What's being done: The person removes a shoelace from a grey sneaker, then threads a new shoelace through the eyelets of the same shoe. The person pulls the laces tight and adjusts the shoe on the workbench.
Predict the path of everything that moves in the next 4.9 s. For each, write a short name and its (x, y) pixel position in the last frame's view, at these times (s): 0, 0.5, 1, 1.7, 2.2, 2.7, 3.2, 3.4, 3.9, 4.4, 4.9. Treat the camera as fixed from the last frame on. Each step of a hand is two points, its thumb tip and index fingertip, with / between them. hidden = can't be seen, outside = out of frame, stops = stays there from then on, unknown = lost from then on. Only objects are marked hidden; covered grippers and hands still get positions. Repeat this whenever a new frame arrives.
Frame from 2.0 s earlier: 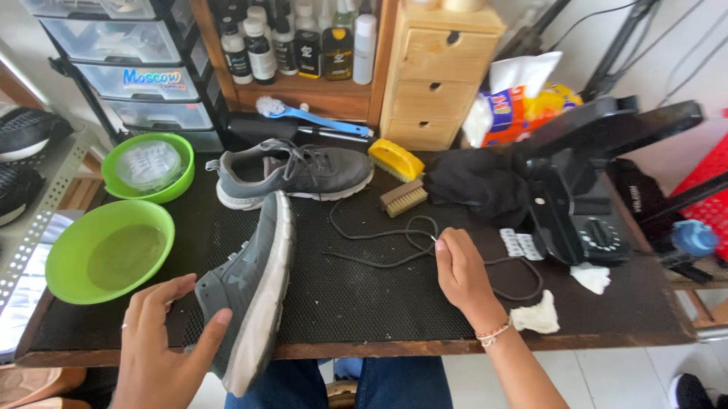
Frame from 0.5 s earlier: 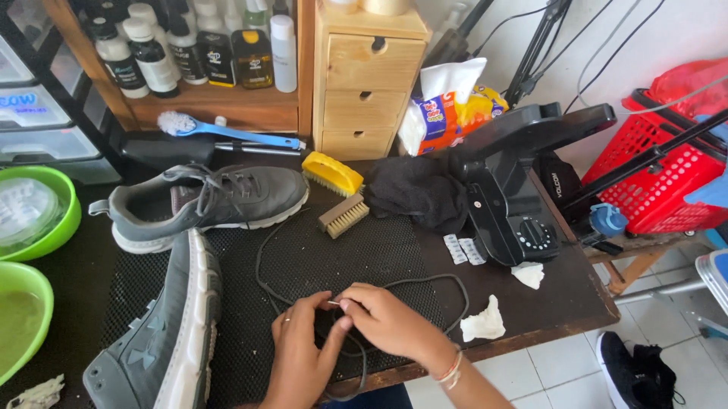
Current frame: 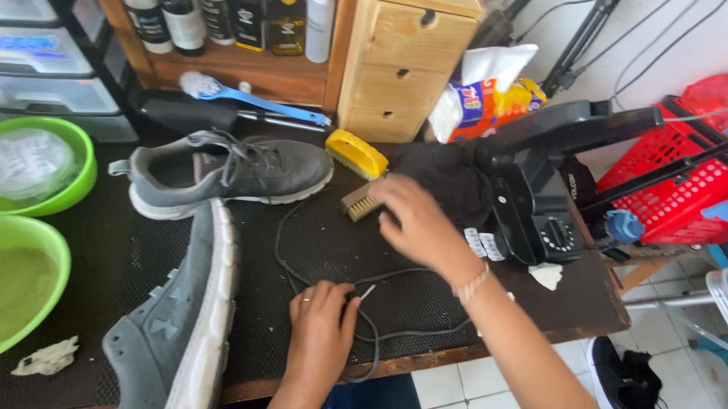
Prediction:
wooden scrub brush: (364, 201) (363, 216) (504, 172) (440, 151) (400, 154) (404, 155) (401, 149) stops
black cloth: (449, 182) (449, 182) (449, 182) (449, 182) (449, 182) (449, 182) (449, 182) (433, 202) (463, 159) (445, 178) (449, 191)
left hand: (356, 302)/(353, 291) (361, 304)/(358, 303) (357, 309)/(347, 331) (359, 303)/(358, 309) (358, 305)/(353, 306) (356, 304)/(350, 305) (356, 305)/(351, 305) (359, 302)/(352, 305) stops
right hand: (385, 215)/(368, 193) (374, 228)/(372, 205) (519, 161)/(496, 144) (437, 166)/(455, 147) (406, 169)/(408, 145) (405, 171)/(414, 145) (409, 170)/(423, 141) (425, 224)/(448, 182) (490, 168)/(502, 140) (446, 216)/(452, 177) (515, 347)/(502, 315)

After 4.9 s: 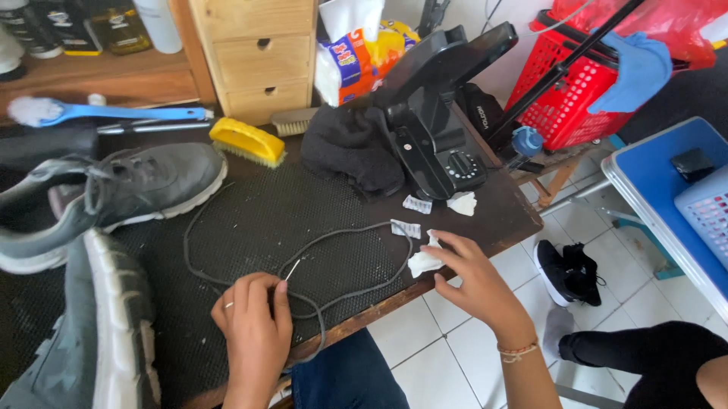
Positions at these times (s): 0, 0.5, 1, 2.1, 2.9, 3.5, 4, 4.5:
grey sneaker without laces: (91, 329) (91, 329) (91, 329) (91, 329) (91, 329) (135, 326) (146, 297) (160, 301)
crumpled white tissue: (427, 258) (420, 270) (320, 389) outside outside hidden hidden hidden
white cotton swab: (291, 270) (259, 330) (331, 344) (348, 386) (382, 238) (371, 244) stops
left hand: (282, 288)/(281, 288) (255, 359)/(258, 350) (299, 370)/(295, 380) outside outside outside outside outside
right hand: (437, 274)/(421, 250) (429, 262)/(427, 255) (319, 367)/(313, 355) (352, 385)/(336, 388) (384, 250)/(380, 264) (379, 256)/(374, 260) (381, 259)/(374, 265) (378, 261)/(372, 266)

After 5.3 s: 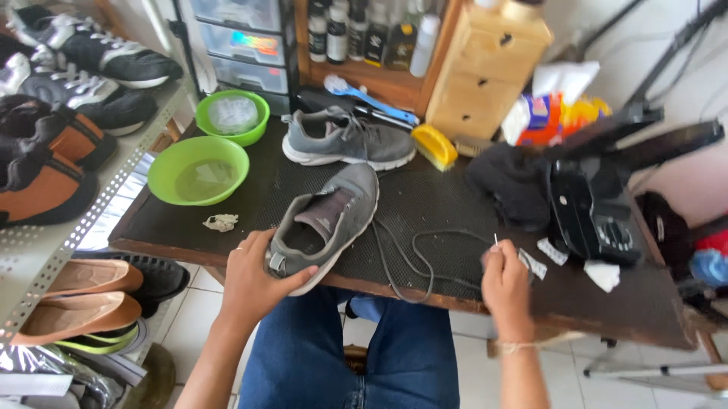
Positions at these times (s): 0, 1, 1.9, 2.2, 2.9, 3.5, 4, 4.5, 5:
grey sneaker without laces: (324, 225) (322, 221) (316, 246) (324, 256) (309, 250) (255, 206) (252, 208) (251, 206) (230, 189)
grey sneaker with laces: (348, 140) (348, 140) (348, 140) (348, 140) (348, 140) (348, 140) (348, 140) (347, 136) (384, 94)
white cotton swab: (496, 241) (388, 233) (405, 238) (378, 242) (390, 243) (397, 244) (393, 217) hidden hidden
left hand: (318, 270)/(280, 234) (313, 271)/(280, 240) (255, 258)/(273, 268) (262, 264)/(284, 270) (252, 268)/(257, 270) (261, 244)/(226, 234) (266, 252)/(221, 234) (265, 262)/(229, 247) (234, 244)/(222, 238)
right hand: (497, 251)/(489, 257) (387, 234)/(382, 244) (404, 246)/(398, 273) (379, 247)/(352, 231) (412, 242)/(398, 252) (373, 257)/(398, 239) (382, 231)/(388, 230) (337, 165)/(327, 133) (402, 106)/(408, 95)

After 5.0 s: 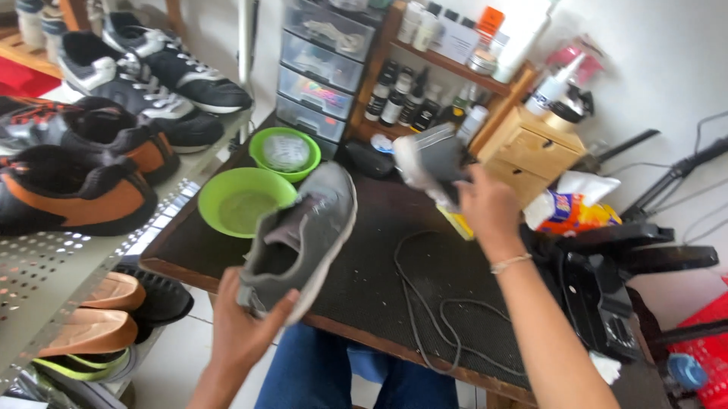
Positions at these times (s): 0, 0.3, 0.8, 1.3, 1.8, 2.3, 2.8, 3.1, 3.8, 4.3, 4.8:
grey sneaker without laces: (301, 239) (342, 208) (404, 189) (398, 206) (384, 219) (400, 255) (398, 251) (410, 210) (388, 210) stops
grey sneaker with laces: (435, 165) (511, 208) (553, 288) (537, 312) (520, 307) (510, 301) (505, 320) (500, 324) (494, 326) (498, 322) (459, 288)
crumpled white tissue: hidden hidden hidden hidden hidden (380, 220) (376, 243) (394, 161) (381, 168) (401, 165) (391, 302)
white cotton swab: hidden hidden hidden (584, 349) (553, 340) (540, 330) (502, 344) (491, 354) (495, 369) (506, 369) (454, 342)
left hand: (297, 295)/(277, 285) (328, 255)/(317, 241) (383, 169)/(374, 173) (353, 167)/(345, 172) (364, 158)/(340, 174) (403, 230)/(383, 218) (393, 247)/(377, 238) (416, 177)/(395, 168) (395, 181)/(376, 171) (420, 165)/(406, 165) (432, 323)/(404, 305)
right hand: (460, 183)/(467, 174) (531, 227)/(544, 227) (580, 312)/(596, 305) (566, 336)/(577, 322) (545, 329)/(551, 317) (541, 324)/(543, 312) (509, 338)/(509, 332) (500, 350)/(501, 341) (490, 359)/(488, 345) (494, 353)/(499, 341) (449, 312)/(448, 308)

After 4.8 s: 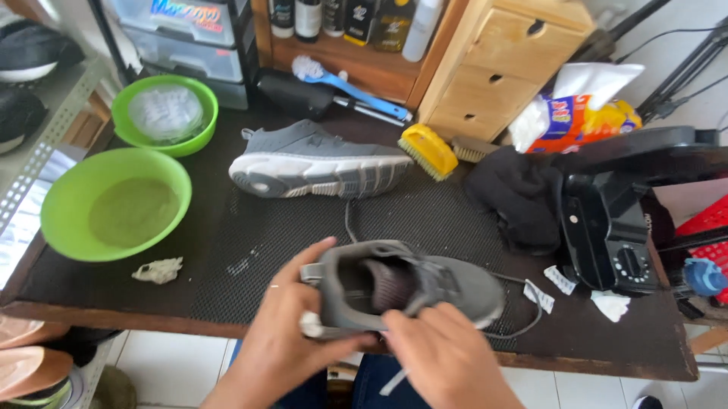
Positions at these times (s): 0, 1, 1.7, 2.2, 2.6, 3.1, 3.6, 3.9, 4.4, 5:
grey sneaker with laces: (404, 291) (257, 268) (258, 257) (291, 266) (349, 297) (348, 306) (353, 307) (348, 296) (348, 292) (350, 299)
grey shoelace: (506, 290) (445, 300) (463, 286) (566, 234) (494, 290) (506, 290) stops
grey shoelace: (435, 276) (435, 276) (435, 276) (435, 276) (435, 276) (370, 312) outside outside (354, 363) outside
crumpled white tissue: (311, 325) (152, 349) (155, 335) (185, 331) (248, 343) (256, 353) (261, 344) stops
white cotton swab: (394, 382) (376, 314) (513, 210) outside (518, 277) (397, 330) (377, 340) (364, 346) (337, 359) hidden
left hand: (371, 344)/(330, 325) (219, 309)/(149, 336) (237, 290)/(157, 318) (276, 295)/(193, 313) (311, 332)/(250, 333) (315, 345)/(258, 347) (309, 341)/(266, 330) (309, 339)/(282, 285) (308, 338)/(265, 337) (310, 344)/(266, 290)
right hand: (387, 337)/(388, 325) (372, 311)/(385, 311) (477, 202)/(468, 205) (711, 171)/(718, 183) (494, 284)/(503, 266) (387, 329)/(390, 327) outside (355, 396)/(356, 366) (339, 361)/(345, 354) outside

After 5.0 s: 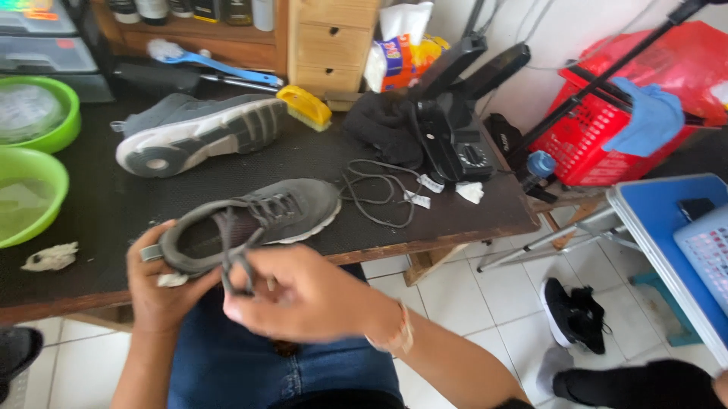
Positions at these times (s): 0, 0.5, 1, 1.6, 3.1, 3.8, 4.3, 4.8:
grey sneaker with laces: (248, 224) (258, 224) (250, 229) (242, 231) (249, 201) (241, 208) (254, 191) (247, 210)
grey shoelace: (237, 244) (156, 295) (127, 288) (131, 283) (168, 264) (159, 274) (168, 241) (171, 286)
crumpled white tissue: (172, 279) (178, 274) (180, 280) (180, 280) (176, 225) (185, 220) (164, 212) (187, 216)
white cotton swab: hidden hidden (272, 204) (266, 196) (281, 201) (264, 200) (344, 169) (273, 196)
left hand: (223, 270)/(165, 228) (227, 261)/(183, 269) (226, 269)/(177, 271) (224, 265)/(179, 268) (213, 213)/(176, 178) (219, 207)/(193, 210) (197, 197)/(171, 204) (220, 204)/(195, 207)
right hand: (231, 306)/(239, 307) outside (260, 216)/(265, 218) (264, 209)/(273, 211) (266, 201)/(283, 220) (250, 219)/(254, 197) (316, 162)/(303, 166) (260, 199)/(248, 193)

